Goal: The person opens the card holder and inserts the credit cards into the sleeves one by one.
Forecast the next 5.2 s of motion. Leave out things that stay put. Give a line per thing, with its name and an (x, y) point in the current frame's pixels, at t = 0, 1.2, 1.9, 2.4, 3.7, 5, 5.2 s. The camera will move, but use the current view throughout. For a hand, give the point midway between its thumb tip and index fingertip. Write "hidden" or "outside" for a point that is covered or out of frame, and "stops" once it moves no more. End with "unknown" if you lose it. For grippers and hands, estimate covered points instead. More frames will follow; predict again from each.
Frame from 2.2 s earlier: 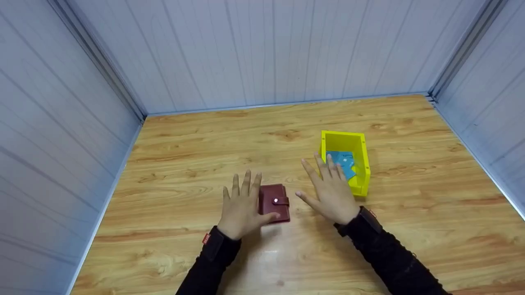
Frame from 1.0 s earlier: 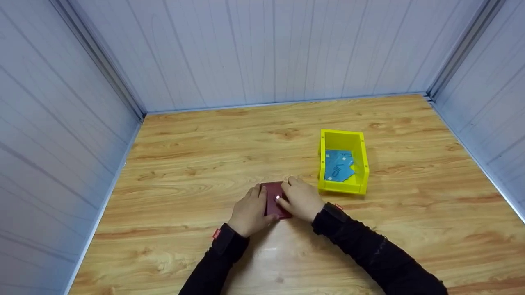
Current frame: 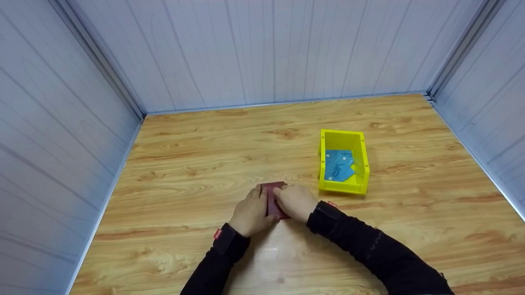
dark red card holder: (276, 201) (276, 201) (276, 201) (277, 201) (276, 202) (265, 202) (265, 202)
left hand: (269, 200) (269, 201) (269, 201) (278, 204) (277, 202) (251, 208) (251, 208)
right hand: (275, 194) (291, 188) (302, 195) (302, 198) (302, 199) (297, 200) (299, 191)

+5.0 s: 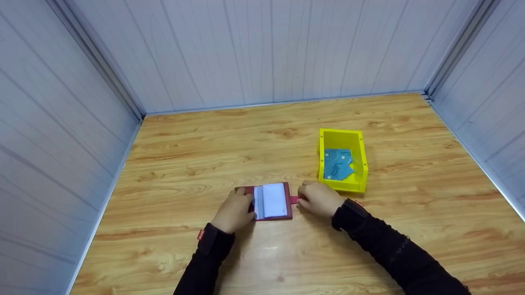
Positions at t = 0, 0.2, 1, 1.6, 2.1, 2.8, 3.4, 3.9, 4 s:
right hand: (296, 199) (298, 190) (328, 151) (330, 163) (330, 163) (328, 164) (333, 160) (339, 154) (341, 152)

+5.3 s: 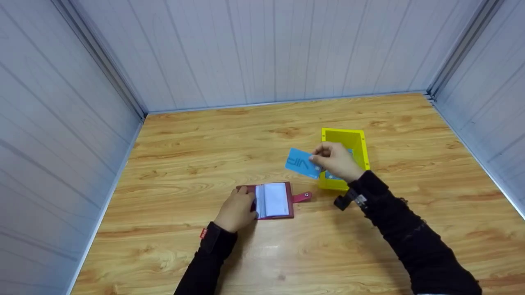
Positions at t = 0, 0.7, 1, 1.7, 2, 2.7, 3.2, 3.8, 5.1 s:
blue VIP card: (304, 163) (279, 190) (279, 193) (277, 193) (276, 191) (263, 185) (253, 192) (258, 198) (265, 200)
left hand: (252, 206) (253, 204) (255, 197) (265, 195) (268, 192) (255, 181) (244, 181) (249, 187) (255, 191)
right hand: (308, 157) (285, 185) (283, 190) (282, 190) (281, 191) (285, 194) (287, 199) stops

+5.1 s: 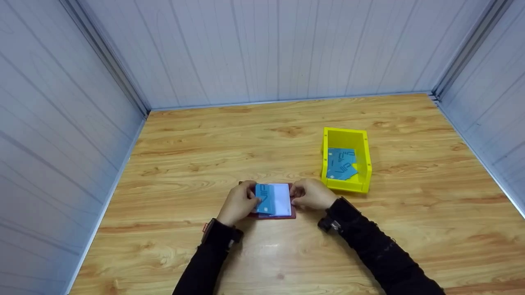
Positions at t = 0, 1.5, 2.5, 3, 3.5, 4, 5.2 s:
blue VIP card: (265, 199) (279, 200) stops
left hand: (255, 189) (265, 196) (257, 204) stops
right hand: (290, 200) (293, 199) (311, 168) (334, 147) (334, 163) (334, 169) (340, 164)

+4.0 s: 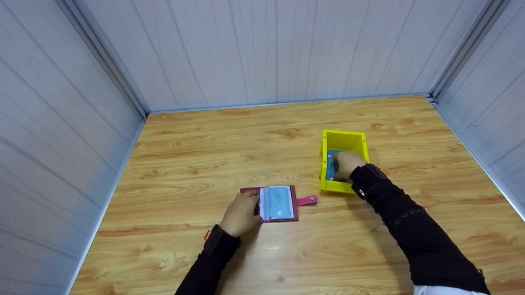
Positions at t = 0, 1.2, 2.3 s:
blue VIP card: (337, 169) (338, 166) (326, 148)
right hand: (333, 171) (339, 165) (329, 143)

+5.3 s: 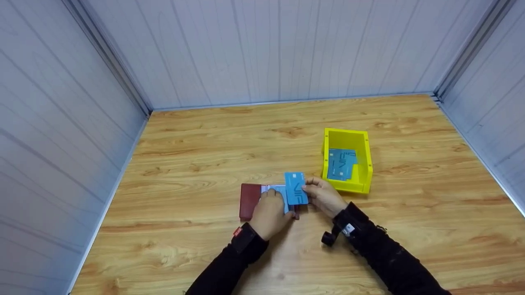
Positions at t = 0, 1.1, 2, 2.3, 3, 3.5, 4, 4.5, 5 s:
blue VIP card: (280, 197) (279, 197) (261, 199) (256, 200) stops
blue VIP card: (296, 188) (297, 188) (295, 189) (288, 191) (279, 199) (277, 199) (275, 198) (274, 200) (269, 200)
left hand: (284, 204) (281, 203) (256, 187) (247, 190) stops
right hand: (300, 185) (300, 184) (298, 185) (293, 186) (283, 193) (280, 193) (279, 194) (278, 196) (273, 197)

